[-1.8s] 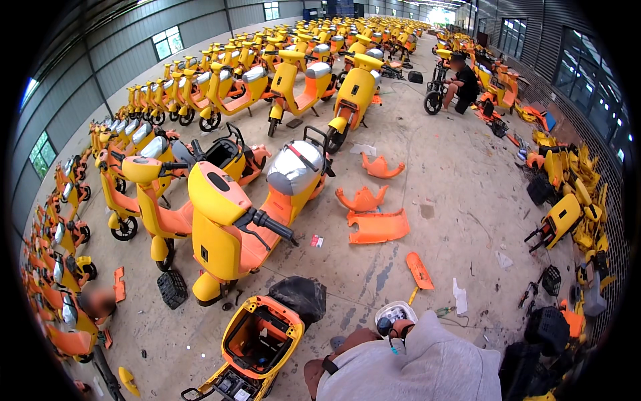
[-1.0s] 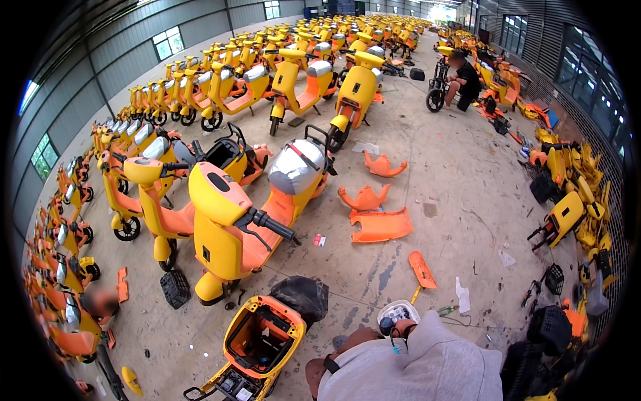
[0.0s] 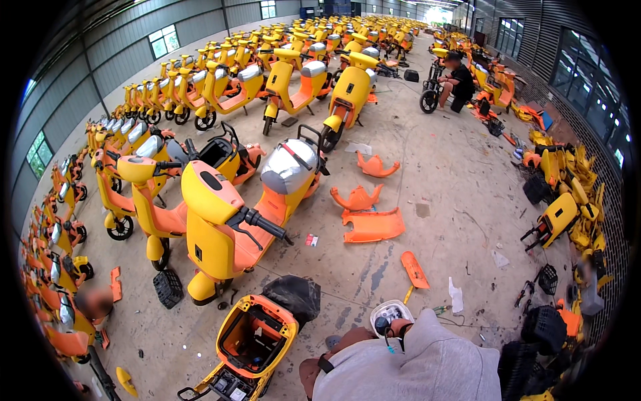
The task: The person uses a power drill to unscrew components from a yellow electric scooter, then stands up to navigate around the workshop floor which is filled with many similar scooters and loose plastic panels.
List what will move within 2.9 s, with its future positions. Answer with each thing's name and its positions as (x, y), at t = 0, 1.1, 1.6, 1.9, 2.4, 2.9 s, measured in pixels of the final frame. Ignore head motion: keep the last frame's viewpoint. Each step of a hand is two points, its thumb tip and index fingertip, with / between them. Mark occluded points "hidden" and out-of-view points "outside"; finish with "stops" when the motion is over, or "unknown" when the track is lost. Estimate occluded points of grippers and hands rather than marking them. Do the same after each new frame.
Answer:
blue cordless power drill: (382, 325) (323, 314) (291, 324) (291, 325) (286, 326) (287, 329)
right hand: (389, 336)/(392, 333) (327, 315)/(313, 303) (301, 329)/(287, 313) (300, 329)/(287, 314) (304, 328)/(289, 315) (331, 360)/(329, 357)

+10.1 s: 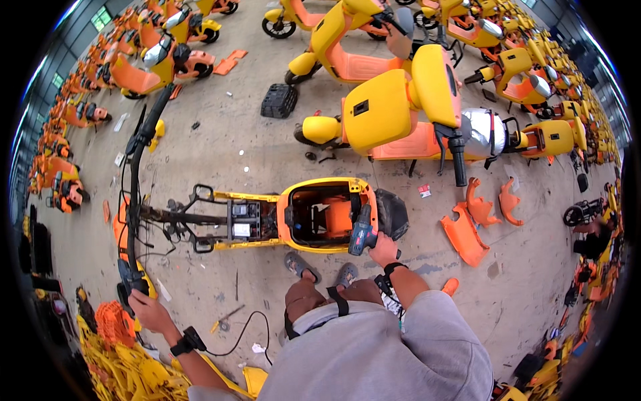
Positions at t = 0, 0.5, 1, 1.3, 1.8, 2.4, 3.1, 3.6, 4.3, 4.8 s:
blue cordless power drill: (362, 233) (398, 257) (430, 316) (432, 290) (399, 257) (355, 292) (373, 298) (376, 295) (376, 297) (373, 245)
left hand: (135, 290)/(138, 296) (138, 287)/(136, 290) (140, 294)/(138, 292) (191, 281)/(190, 277) (248, 304)/(250, 299) (297, 300)/(300, 293) (313, 300)/(316, 292) (311, 293)/(316, 287) (311, 293)/(315, 291) (279, 296)/(281, 292)
right hand: (373, 249)/(379, 239) (404, 271)/(409, 261) (424, 323)/(428, 324) (428, 299)/(431, 301) (396, 267)/(396, 251) (354, 307)/(348, 302) (373, 312)/(370, 302) (375, 309)/(371, 300) (381, 309)/(375, 298) (383, 254)/(382, 235)

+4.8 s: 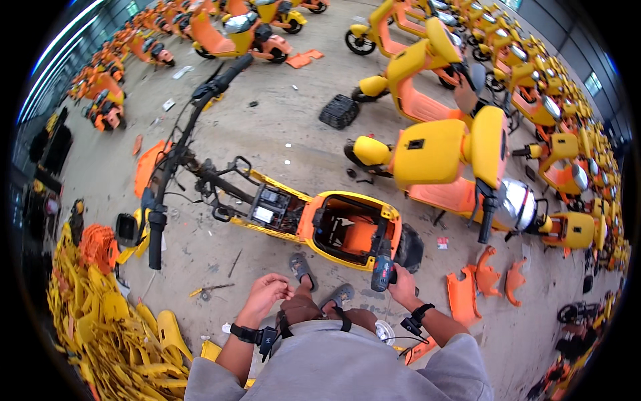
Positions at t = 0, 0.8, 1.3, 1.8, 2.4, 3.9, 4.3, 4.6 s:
blue cordless power drill: (384, 271) (377, 252) (382, 253) (382, 253) (382, 253) hidden hidden hidden
left hand: (283, 284)/(287, 281) (285, 269)/(286, 269) (336, 279)/(336, 277) (359, 308)/(362, 301) (330, 251)/(329, 250) (379, 297)/(378, 296) (413, 344)/(412, 342) (418, 343)/(418, 339)
right hand: (390, 283)/(395, 265) (384, 268)/(391, 249) (374, 273)/(376, 263) (366, 304)/(360, 305) (349, 377)/(347, 371) (300, 388)/(297, 385) (292, 387)/(293, 385) (260, 338)/(261, 338)

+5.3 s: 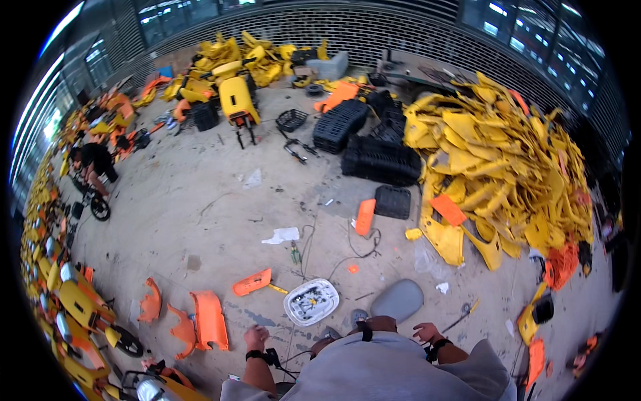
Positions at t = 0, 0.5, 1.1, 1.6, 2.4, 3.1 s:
left hand: (254, 324)/(257, 324) (241, 333)/(247, 340) (269, 350)/(273, 352) (300, 320)/(291, 314) (463, 395)/(472, 387) (499, 309)/(503, 306)
right hand: (414, 336)/(412, 332) (417, 327)/(412, 326) (424, 319)/(418, 320) (434, 334)/(431, 337) (429, 375)/(424, 374) (448, 366)/(443, 364)

